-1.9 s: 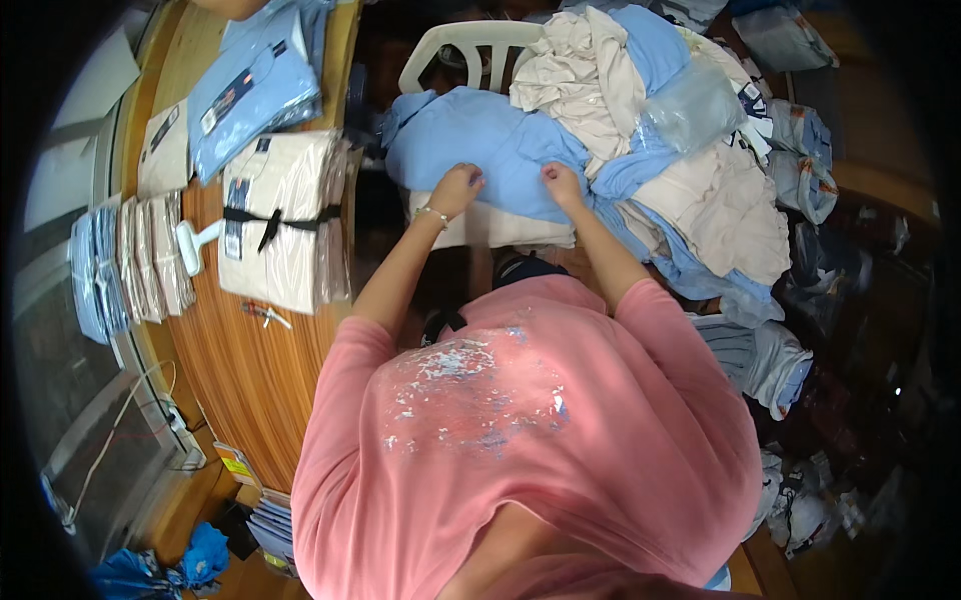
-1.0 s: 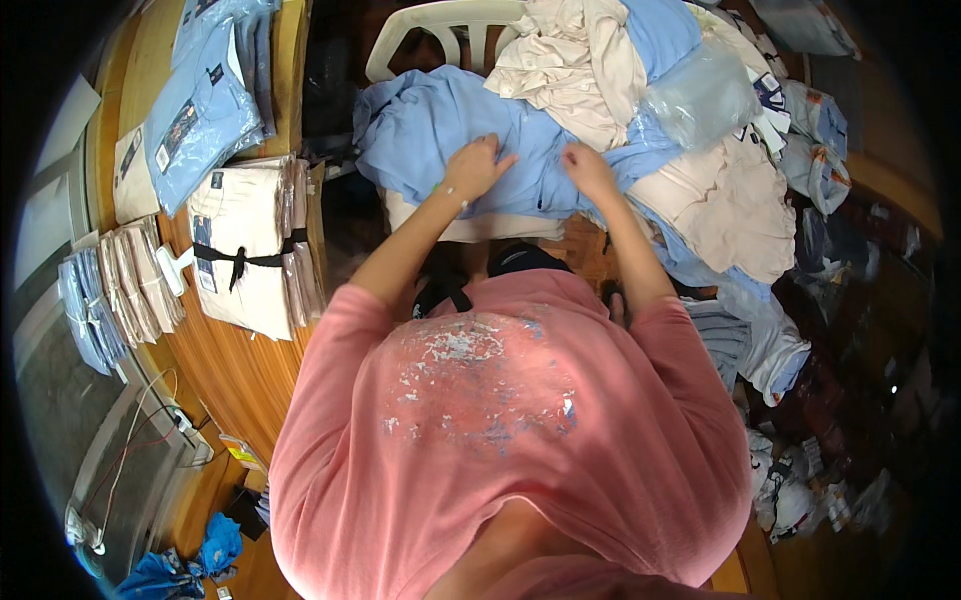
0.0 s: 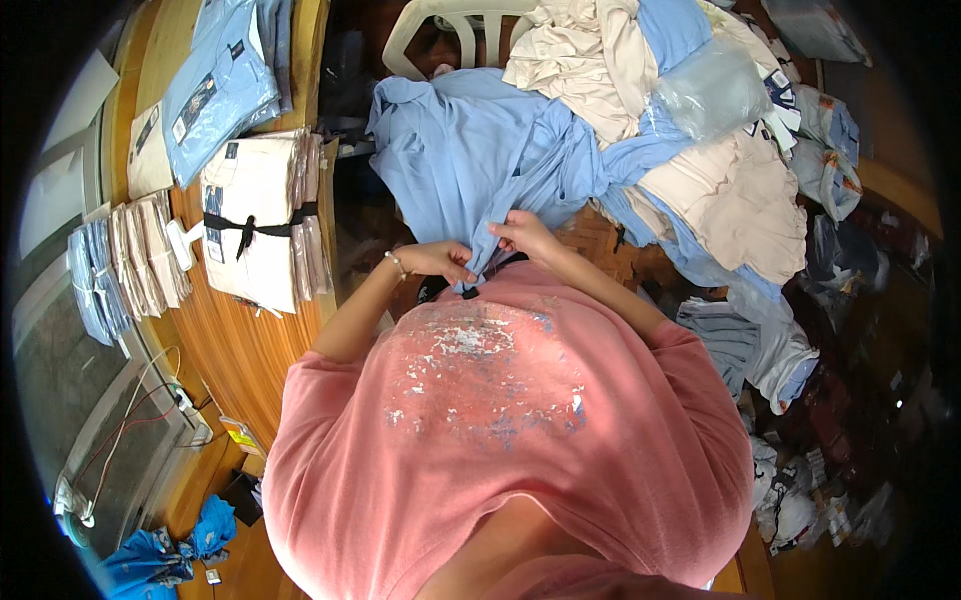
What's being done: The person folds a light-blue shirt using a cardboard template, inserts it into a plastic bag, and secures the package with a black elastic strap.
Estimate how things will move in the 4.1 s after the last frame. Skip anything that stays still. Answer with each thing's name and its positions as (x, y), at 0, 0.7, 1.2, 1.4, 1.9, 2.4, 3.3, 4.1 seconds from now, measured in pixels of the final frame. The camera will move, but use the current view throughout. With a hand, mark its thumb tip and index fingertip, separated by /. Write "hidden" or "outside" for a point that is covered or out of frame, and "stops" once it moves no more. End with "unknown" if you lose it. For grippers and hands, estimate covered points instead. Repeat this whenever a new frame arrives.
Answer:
light-blue long-sleeved shirt: (478, 157) (476, 154) (474, 154) (473, 153) (474, 149) (476, 151) (451, 167) (442, 189)
left hand: (475, 281)/(472, 282) (508, 176)/(515, 165) (514, 175)/(520, 169) (518, 170)/(532, 166) (530, 171)/(544, 167) (534, 166)/(543, 163) (335, 135)/(321, 130) (375, 178)/(368, 169)
right hand: (487, 228)/(489, 229) (548, 187)/(545, 180) (542, 173)/(540, 168) (537, 170)/(536, 161) (547, 168)/(551, 154) (519, 181)/(538, 160) (519, 71)/(519, 53) (437, 152)/(436, 143)

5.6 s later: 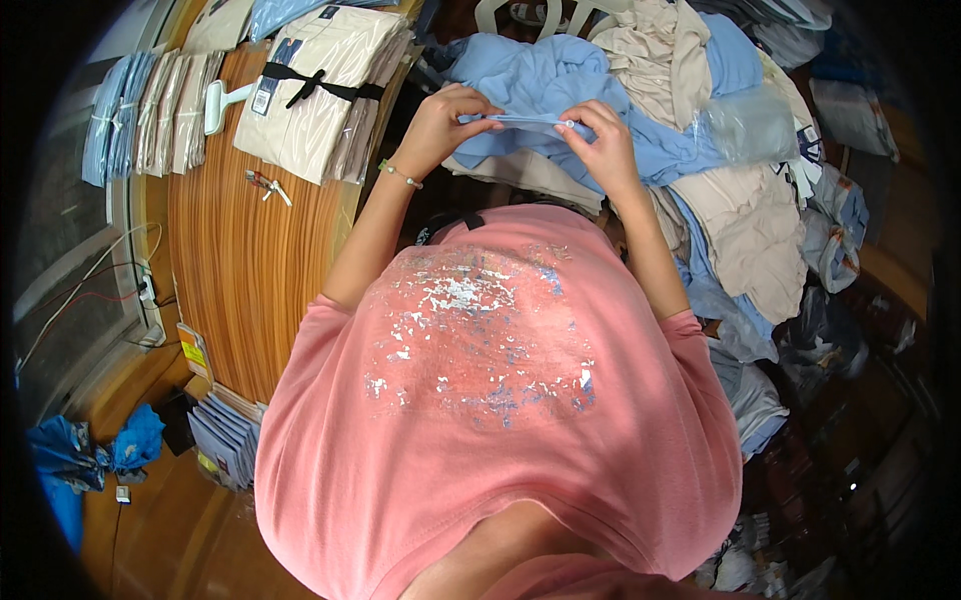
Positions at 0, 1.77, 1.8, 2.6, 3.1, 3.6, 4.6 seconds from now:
light-blue long-sleeved shirt: (533, 105) outside (643, 34) (343, 188) (280, 275) (105, 284) (237, 310)
left hand: (496, 125)/(496, 114) (480, 36)/(483, 21) (474, 92)/(479, 79) (191, 232)/(190, 234) (194, 360)/(194, 354) (57, 433)/(53, 418) (294, 384)/(281, 396)
right hand: (562, 127)/(567, 121) (720, 135)/(734, 123) (664, 151)/(675, 139) (796, 134)/(794, 101) (496, 6)/(484, 1) unknown

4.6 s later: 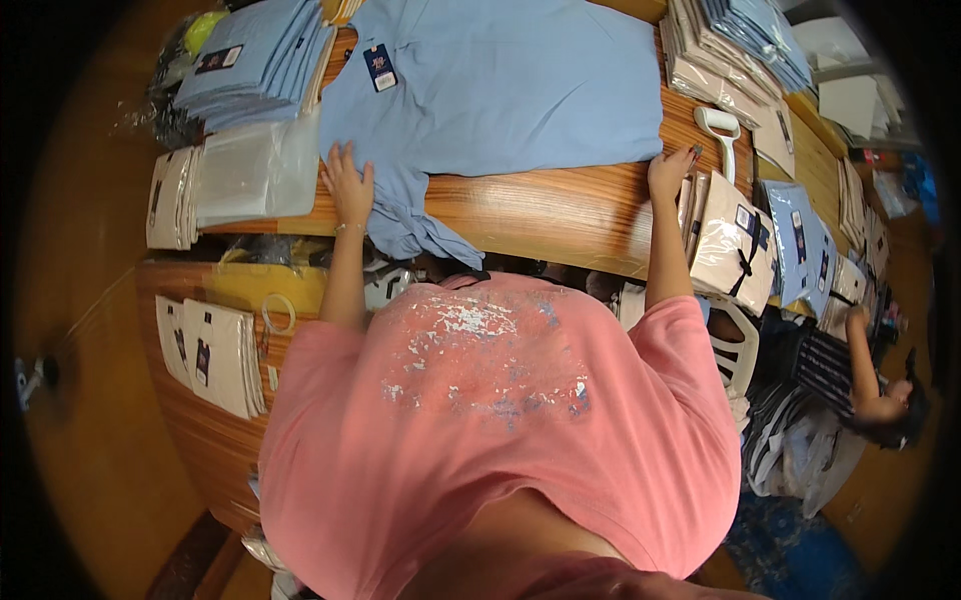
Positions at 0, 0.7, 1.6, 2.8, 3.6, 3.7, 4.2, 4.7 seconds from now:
light-blue long-sleeved shirt: (495, 90) (486, 68) (488, 118) (495, 117) (503, 106) (505, 114) (508, 124) (465, 132)
left hand: (374, 163)/(350, 143) (350, 167)/(335, 173) (367, 166)/(352, 149) (342, 109)/(330, 92) (376, 59)/(369, 46) (395, 68)/(389, 50) (387, 124)/(379, 102) (304, 140)/(296, 124)
right hand: (658, 149)/(685, 147) (622, 92)/(620, 104) (643, 182)/(656, 166) (623, 173)/(640, 154) (622, 92)/(637, 77) (605, 96)/(618, 78) (633, 150)/(650, 131) (635, 162)/(658, 145)

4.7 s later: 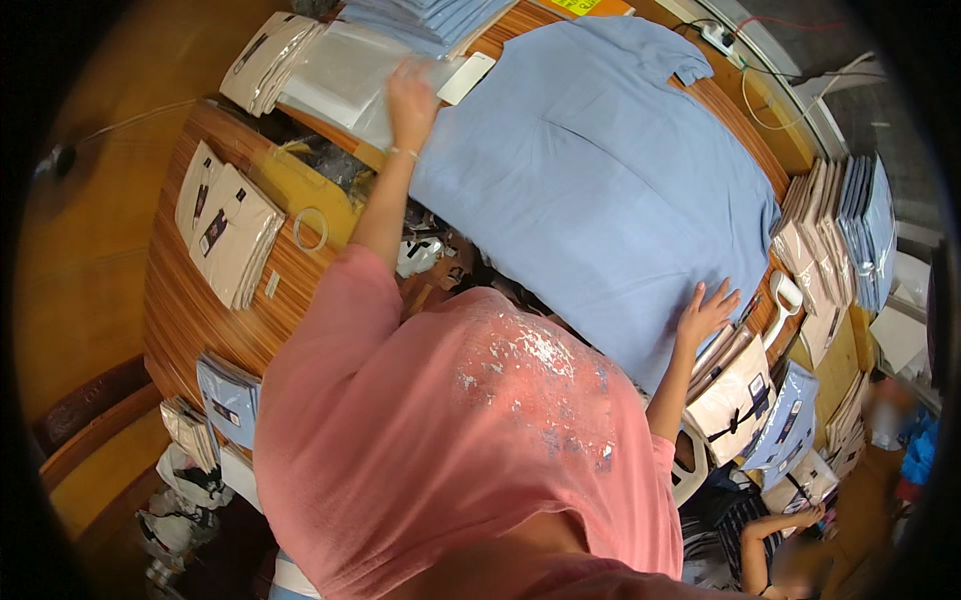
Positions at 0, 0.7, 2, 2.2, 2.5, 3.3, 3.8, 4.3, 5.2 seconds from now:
light-blue long-sleeved shirt: (593, 180) (593, 180) (593, 180) (593, 180) (593, 180) (602, 205) (608, 213) (641, 183) (647, 203)
left hand: (429, 85)/(430, 66) (358, 105)/(354, 105) (508, 170)/(517, 131) (512, 171)/(517, 137) (510, 172)/(515, 140) (494, 242)/(502, 251) (429, 207)/(439, 202) (601, 152)/(619, 138) (580, 166)/(590, 160)
right hand: (700, 283)/(728, 281) (683, 261)/(700, 250) (603, 157)/(600, 152) (595, 159)/(604, 154) (597, 167)/(614, 147) (650, 389)/(648, 383) (663, 389)/(668, 385) (754, 308)/(749, 302) (655, 300)/(688, 298)

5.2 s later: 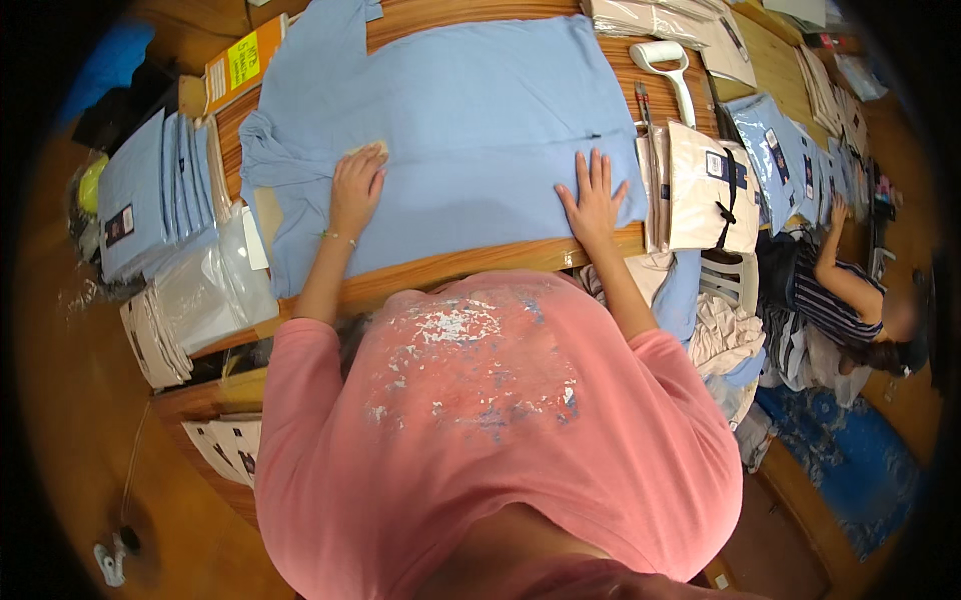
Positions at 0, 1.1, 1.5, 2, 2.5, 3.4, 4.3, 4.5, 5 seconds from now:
light-blue long-sleeved shirt: (451, 142) (359, 193) (358, 206) (427, 182) (442, 158) (445, 212) (345, 269) (342, 274) (409, 226)
left hand: (383, 169)/(384, 156) (311, 229)/(290, 218) (299, 244)/(329, 233) (312, 259)/(319, 248) (288, 186)/(244, 186) (325, 284)/(308, 276) (259, 259)/(262, 240) (326, 197)/(351, 200) (339, 239)/(327, 221)
right hand: (558, 186)/(582, 154) (291, 38)/(283, 32) (486, 112)/(456, 99) (539, 203)/(534, 180) (574, 59)/(569, 44) (648, 210)/(637, 204) (277, 219)/(270, 211) (343, 392)/(349, 365) (530, 185)/(534, 185)

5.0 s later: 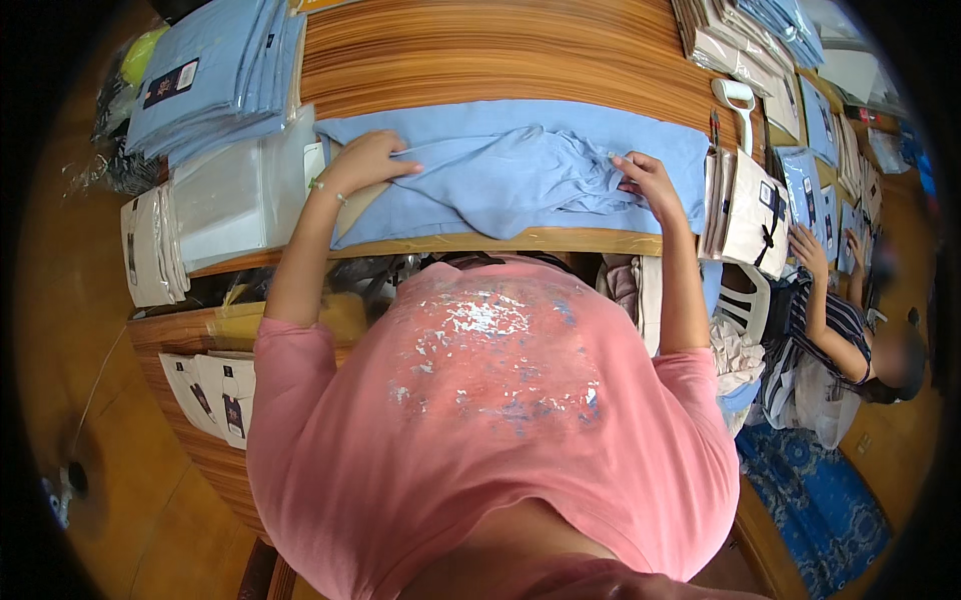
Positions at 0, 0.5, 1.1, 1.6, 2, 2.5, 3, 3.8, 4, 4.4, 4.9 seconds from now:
light-blue long-sleeved shirt: (510, 168) (515, 166) (528, 162) stops
left hand: (416, 170)/(401, 152) (360, 135)/(344, 120) (475, 165)/(471, 133) (534, 181)/(531, 171) (527, 179)/(525, 173) (516, 193)/(515, 194) (531, 174)/(526, 169) (591, 200)/(586, 175) (591, 198)/(593, 167) (603, 159)/(601, 144) (620, 164)/(611, 154)
right hand: (617, 165)/(619, 166) (629, 132)/(635, 130) (681, 208)/(696, 197) (667, 183)/(672, 167) (563, 207)/(555, 179) (565, 209)/(554, 179) (566, 209)/(555, 179) (678, 182)/(691, 172) (674, 182)/(688, 172) (676, 181)/(675, 159) (664, 178)/(654, 144)

